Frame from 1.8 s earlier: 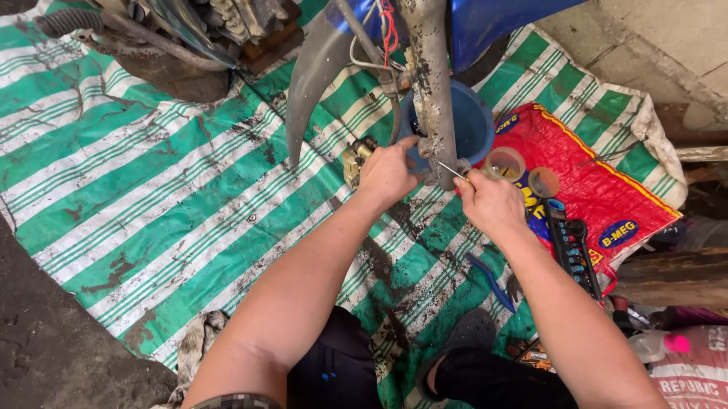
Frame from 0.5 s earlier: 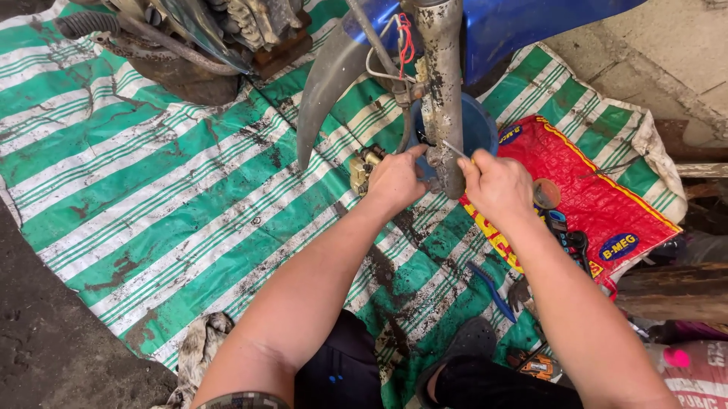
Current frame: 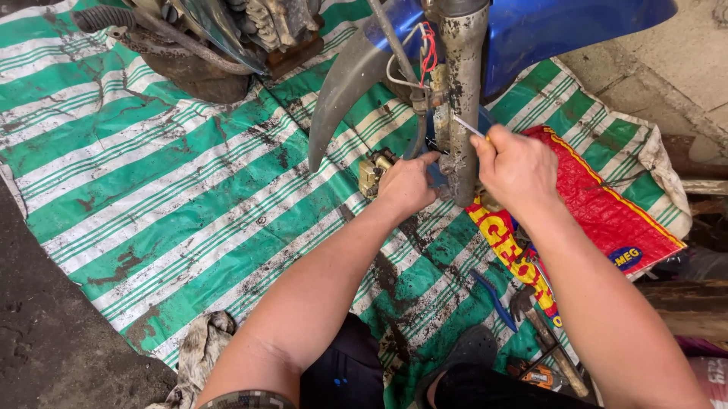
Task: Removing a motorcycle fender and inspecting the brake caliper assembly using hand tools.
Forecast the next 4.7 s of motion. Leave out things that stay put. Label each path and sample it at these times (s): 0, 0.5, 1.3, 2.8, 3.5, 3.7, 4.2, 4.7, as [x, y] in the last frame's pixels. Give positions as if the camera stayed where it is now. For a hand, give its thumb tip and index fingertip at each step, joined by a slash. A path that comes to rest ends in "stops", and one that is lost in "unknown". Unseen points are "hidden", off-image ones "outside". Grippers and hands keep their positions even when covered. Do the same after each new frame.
orange-handled hook pick: [480, 135] [494, 96] [484, 102] [488, 49] [477, 139] [469, 112] [469, 107] [474, 107]
left hand: [435, 192]/[436, 158] [438, 192]/[436, 157] [443, 193]/[437, 155] [425, 252]/[407, 237] [399, 221]/[373, 216] [412, 226]/[384, 225] [396, 227]/[378, 214] [399, 229]/[380, 214]
right hand: [478, 136]/[498, 150] [486, 105]/[514, 123] [484, 100]/[510, 113] [493, 56]/[519, 70] [484, 145]/[496, 154] [472, 121]/[487, 133] [471, 116]/[484, 131] [474, 111]/[489, 127]

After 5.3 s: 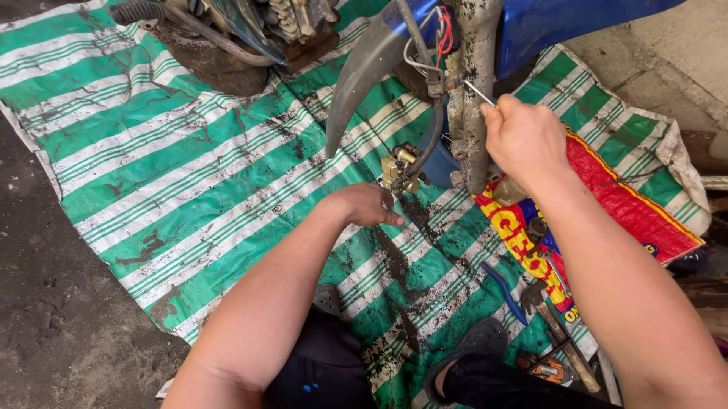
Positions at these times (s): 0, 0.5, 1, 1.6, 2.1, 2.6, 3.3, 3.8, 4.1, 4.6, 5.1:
orange-handled hook pick: [488, 101] [492, 106] [492, 158] [521, 329] [532, 337] [534, 251] [539, 229] [546, 211] [528, 207] [525, 200] [548, 217]
gold brake caliper: [399, 168] [399, 168] [399, 168] [399, 168] [393, 165] [449, 225] [497, 232] [499, 232] [500, 229] [502, 226] [507, 234]
left hand: [406, 222]/[389, 209] [406, 222]/[389, 208] [394, 224]/[399, 218] [366, 223]/[354, 197] [399, 178]/[376, 126] [439, 195]/[436, 189] [464, 246]/[438, 194] [483, 257]/[446, 198] [477, 254]/[451, 199] [483, 248]/[461, 196] [477, 216]/[478, 203]
right hand: [488, 110]/[505, 126] [491, 111]/[506, 129] [499, 168]/[510, 181] [542, 343]/[543, 338] [552, 349]/[546, 342] [513, 251]/[501, 232] [523, 223]/[511, 227] [534, 213]/[518, 217] [514, 222]/[503, 220] [518, 218]/[504, 220] [529, 221]/[515, 221]

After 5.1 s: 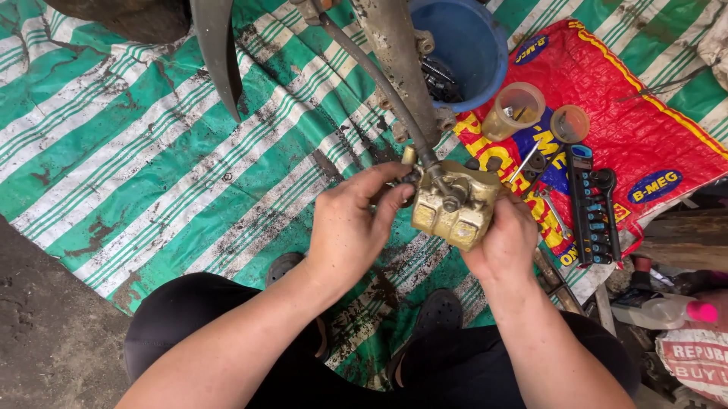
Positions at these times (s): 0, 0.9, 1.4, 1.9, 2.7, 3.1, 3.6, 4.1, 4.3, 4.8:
orange-handled hook pick: [518, 173] [524, 192] [513, 202] [487, 216] [467, 224] [462, 229] [484, 204] [453, 241] [409, 257] [424, 269]
gold brake caliper: [453, 203] [441, 202] [433, 204] [432, 204] [414, 203] [408, 203] [432, 205] [400, 208] [374, 207] [378, 214]
left hand: [408, 186]/[409, 169] [453, 254]/[401, 153] [453, 265]/[387, 156] [442, 260]/[391, 158] [398, 211]/[384, 155] [377, 217]/[384, 155] [375, 198]/[391, 178] [364, 167]/[374, 154] [356, 160]/[375, 150] [357, 165]/[384, 160]
right hand: [494, 179]/[477, 179] [494, 178]/[479, 196] [491, 190]/[472, 205] [485, 196]/[465, 209] [464, 194]/[448, 196] [465, 198]/[441, 191] [494, 175]/[466, 185] [452, 209]/[431, 208] [400, 262]/[393, 226] [422, 276]/[410, 234]

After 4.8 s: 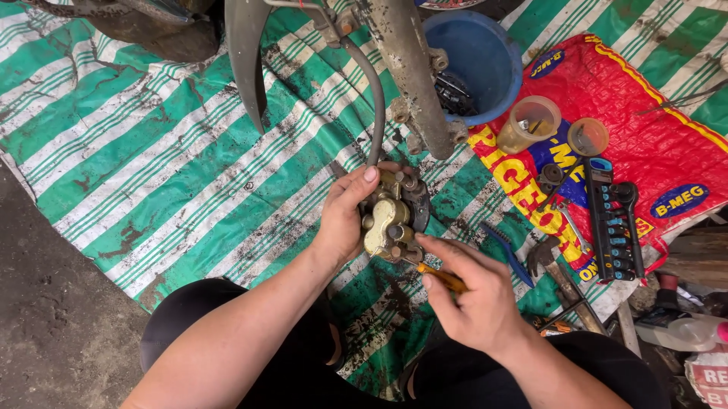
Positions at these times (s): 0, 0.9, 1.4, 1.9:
orange-handled hook pick: [435, 273] [452, 240] [491, 223] [484, 231]
left hand: [373, 172]/[399, 168] [364, 167]/[401, 166] [359, 164]/[406, 170] [363, 160]/[413, 167]
right hand: [433, 280]/[422, 238] [464, 244]/[456, 229] [489, 241]/[476, 223] [489, 252]/[477, 230]

